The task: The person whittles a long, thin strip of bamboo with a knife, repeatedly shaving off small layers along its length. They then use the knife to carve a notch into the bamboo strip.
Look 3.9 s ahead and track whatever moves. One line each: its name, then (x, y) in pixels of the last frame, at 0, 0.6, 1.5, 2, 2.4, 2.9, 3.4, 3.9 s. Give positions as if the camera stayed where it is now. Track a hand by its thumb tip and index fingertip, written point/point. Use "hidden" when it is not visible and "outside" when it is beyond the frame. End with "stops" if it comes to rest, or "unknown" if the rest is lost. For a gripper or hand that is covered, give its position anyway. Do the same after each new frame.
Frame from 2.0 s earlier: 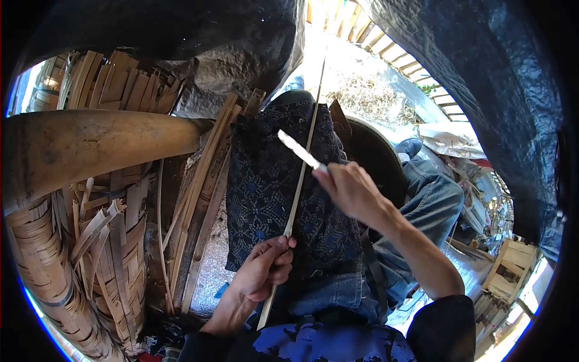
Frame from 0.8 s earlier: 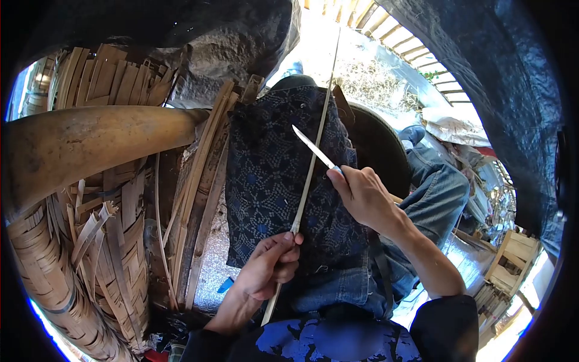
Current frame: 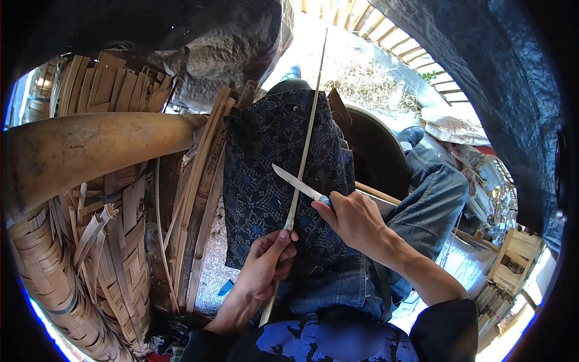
long thin bamboo strip: (299, 181) (293, 176) (288, 171) (290, 167) (297, 179) (289, 170) (290, 170) (284, 177)
knife with blue handle: (311, 193) (318, 173) (314, 168) (303, 185) (306, 164) (308, 192) (306, 155) (310, 123)
left hand: (285, 230)/(296, 240) (279, 233)/(293, 238) (273, 233)/(288, 248) (277, 227)/(288, 240) (282, 227)/(290, 241) (269, 225)/(281, 237) (272, 233)/(279, 247) (262, 268)/(265, 283)
right hand: (316, 204)/(340, 217) (325, 183)/(339, 189) (330, 181)/(335, 192) (311, 197)/(335, 203) (308, 179)/(332, 189) (317, 203)/(340, 208) (315, 166)/(338, 180) (319, 130)/(341, 145)

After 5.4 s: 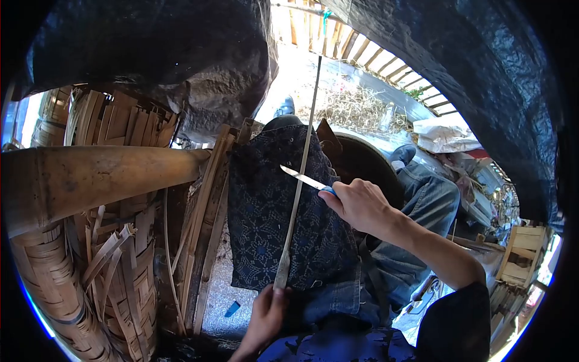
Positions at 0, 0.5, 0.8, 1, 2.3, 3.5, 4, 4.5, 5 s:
long thin bamboo strip: (294, 213) (294, 218) (295, 218) (295, 214) (289, 213) (289, 214) (294, 203) (292, 205) (271, 190)
knife with blue handle: (316, 185) (317, 200) (315, 192) (318, 170) (305, 183) (310, 172) (315, 161) (307, 177) (307, 182)
left hand: (281, 290)/(290, 292) (278, 285)/(289, 292) (280, 286)/(289, 293) (277, 287)/(290, 293) (270, 286)/(288, 291) (280, 292)/(289, 293) (275, 289)/(283, 303) (266, 271)/(291, 284) (264, 248)/(284, 259)
right hand: (323, 194)/(346, 201) (325, 210)/(346, 219) (319, 203)/(339, 208) (325, 180)/(342, 188) (309, 191)/(333, 200) (314, 178)/(339, 195) (320, 167)/(343, 188) (313, 185)/(335, 203) (315, 193)/(328, 199)

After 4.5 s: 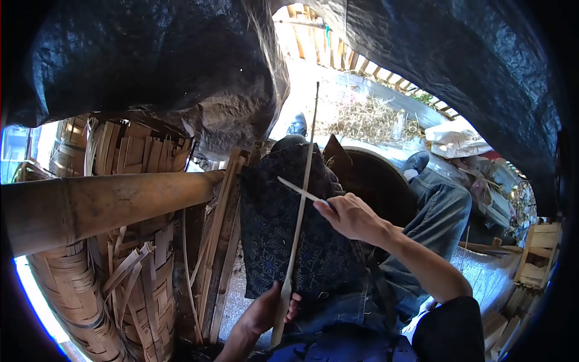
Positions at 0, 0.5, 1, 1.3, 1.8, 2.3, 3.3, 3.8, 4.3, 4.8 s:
long thin bamboo strip: (299, 222) (277, 211) (308, 221) (305, 216) (306, 222) (311, 225) (305, 221) (302, 222) stops
knife with blue handle: (311, 196) (308, 202) (322, 169) (334, 185) (326, 215) (329, 218) (323, 211) (316, 207) (312, 202) (305, 193)
left hand: (275, 284)/(299, 296) (271, 263)/(290, 273) (294, 271)/(315, 275) (287, 250)/(307, 259) (296, 247)/(312, 250) (305, 250)/(315, 249) (298, 247)/(312, 252) stops
right hand: (317, 204)/(340, 219) (315, 213)/(330, 217) (309, 182)/(308, 204) (340, 197)/(342, 204) (334, 224)/(355, 230) (336, 228)/(360, 236) (328, 219)/(351, 227) (322, 214)/(346, 223) (315, 210)/(341, 219) (308, 202)/(332, 211)

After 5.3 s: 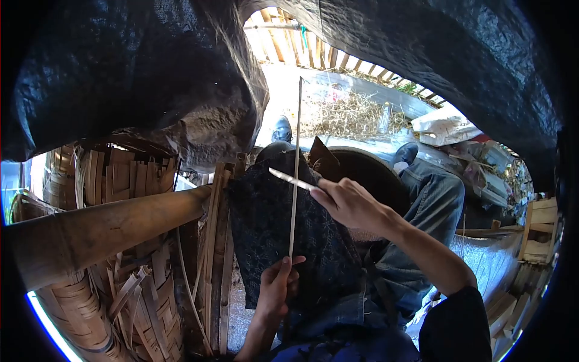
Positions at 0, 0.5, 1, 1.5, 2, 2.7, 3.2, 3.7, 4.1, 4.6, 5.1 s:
long thin bamboo strip: (292, 226) (289, 236) (282, 237) (283, 236) (287, 237) (289, 229) (289, 218) (273, 228) (289, 231) (296, 233) (279, 227)
knife with blue handle: (305, 186) (306, 184) (301, 195) (298, 195) (289, 155) (306, 111) (299, 155) (290, 197) (305, 228) (295, 191) (293, 219)
left hand: (287, 257)/(301, 260) (287, 261)/(300, 262) (280, 270)/(294, 272) (283, 270)/(296, 272) (283, 274)/(297, 275) (281, 276)/(295, 281) (280, 251)/(301, 251) (274, 270)/(293, 278) (287, 269)/(298, 276) (291, 271)/(301, 278) (273, 267)/(294, 277)
right hand: (314, 190)/(333, 199) (310, 189)/(331, 202) (307, 198)/(336, 210) (305, 201)/(329, 208) (293, 159)/(319, 175) (304, 109)/(323, 128) (288, 171)/(282, 191) (302, 202)/(313, 211) (310, 235)/(338, 240) (300, 198)/(323, 205) (303, 227)/(323, 229)

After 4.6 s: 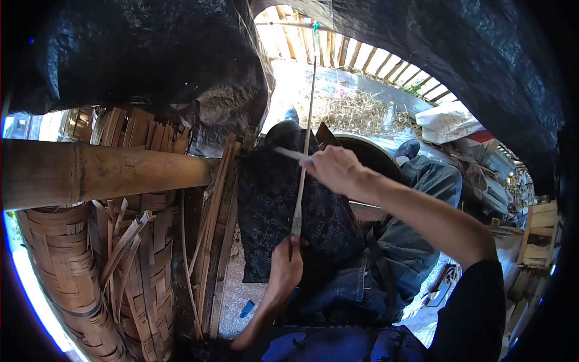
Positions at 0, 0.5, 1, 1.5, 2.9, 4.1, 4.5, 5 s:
long thin bamboo strip: (299, 197) (284, 188) (280, 190) (289, 187) (288, 179) (293, 184) (295, 187) (297, 188)
knife with blue handle: (301, 157) (297, 180) (292, 147) (303, 175) (290, 115) (300, 194) (302, 197) (311, 154)
left hand: (292, 235)/(302, 245) (275, 228)/(295, 239) (273, 227)/(292, 240) (274, 227)/(294, 241) (272, 235)/(282, 248) (286, 224)/(299, 238) stops
right hand: (305, 163)/(326, 174) (307, 187)/(326, 193) (298, 153)/(319, 163) (311, 182)/(331, 189) (297, 116)/(318, 132) (307, 201)/(327, 207) (309, 204)/(329, 210) (316, 160)/(331, 174)

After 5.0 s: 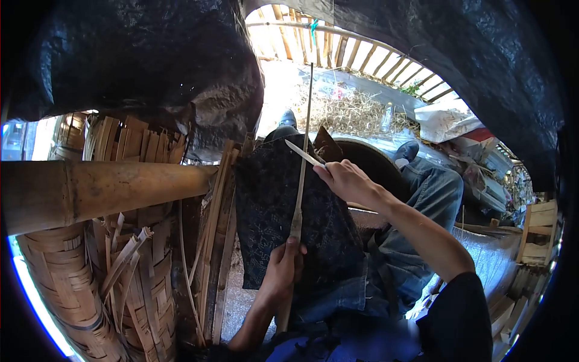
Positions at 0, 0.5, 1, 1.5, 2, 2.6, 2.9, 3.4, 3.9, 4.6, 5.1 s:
long thin bamboo strip: (299, 197) (299, 194) (306, 191) (305, 195) (301, 190) (289, 189) (289, 187) (290, 183) (293, 182) (283, 190) (282, 196)
knife with blue handle: (313, 161) (311, 185) (315, 142) (322, 166) (319, 148) (302, 181) (298, 160) (296, 132) (300, 126) (290, 125) (288, 124)
left hand: (291, 238)/(303, 252) (293, 234)/(304, 248) (295, 238)/(308, 253) (297, 237)/(308, 252) (290, 235)/(303, 248) (277, 231)/(287, 249) (277, 233)/(286, 250) (277, 233)/(284, 248) (278, 236)/(284, 252) (270, 243)/(274, 260) (273, 249)/(278, 264)
right hand: (318, 167)/(334, 181) (318, 191)/(338, 202) (323, 154)/(340, 166) (327, 170)/(347, 185) (331, 157)/(341, 166) (309, 186)/(332, 192) (303, 163)/(326, 172) (303, 136)/(322, 146) (311, 130)/(322, 142) (298, 129)/(316, 139) (295, 125)/(316, 132)

